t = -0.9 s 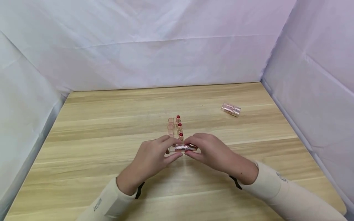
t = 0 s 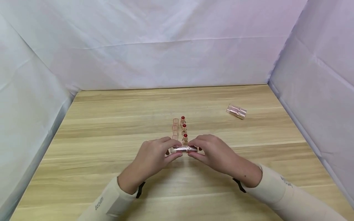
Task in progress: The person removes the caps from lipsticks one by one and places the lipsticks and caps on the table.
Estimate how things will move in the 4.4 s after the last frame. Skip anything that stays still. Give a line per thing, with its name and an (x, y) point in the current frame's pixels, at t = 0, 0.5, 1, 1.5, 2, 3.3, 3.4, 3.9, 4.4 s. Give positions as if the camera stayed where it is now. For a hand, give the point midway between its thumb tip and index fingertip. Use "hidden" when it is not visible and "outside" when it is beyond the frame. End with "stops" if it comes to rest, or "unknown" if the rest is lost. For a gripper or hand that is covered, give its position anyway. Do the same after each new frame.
rose-gold lipstick: (188, 149) (188, 148) (197, 146) (199, 147) (197, 148) (190, 148) (190, 147) stops
clear pink lipstick cap: (179, 149) (177, 148) (170, 147) (168, 148) (171, 148) (174, 149) stops
left hand: (182, 152) (179, 151) (171, 149) (170, 150) (171, 150) (174, 151) stops
right hand: (188, 153) (189, 151) (198, 149) (200, 151) (198, 152) (190, 152) (189, 152) stops

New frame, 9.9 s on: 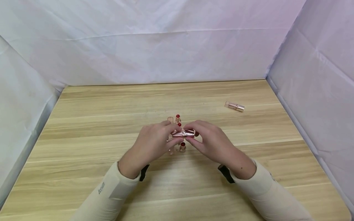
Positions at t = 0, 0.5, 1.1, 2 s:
rose-gold lipstick: (184, 133) (184, 135) (187, 133) (192, 127)
clear pink lipstick cap: (175, 134) (175, 135) (172, 134) (161, 110)
left hand: (182, 137) (180, 138) (178, 135) (164, 110)
right hand: (185, 136) (186, 138) (188, 136) (193, 131)

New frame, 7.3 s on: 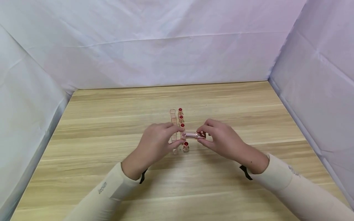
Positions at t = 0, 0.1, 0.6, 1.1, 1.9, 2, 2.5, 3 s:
rose-gold lipstick: (196, 135) (194, 136) (189, 141) (188, 142) (190, 145) (191, 145) (193, 151) (193, 156)
clear pink lipstick cap: (188, 135) (187, 136) (182, 141) (180, 142) (173, 146) (172, 147) (171, 154) (175, 160)
left hand: (183, 138) (185, 138) (188, 144) (186, 145) (179, 148) (177, 149) (173, 158) (176, 163)
right hand: (198, 139) (197, 140) (191, 144) (190, 146) (192, 149) (194, 150) (195, 155) (194, 161)

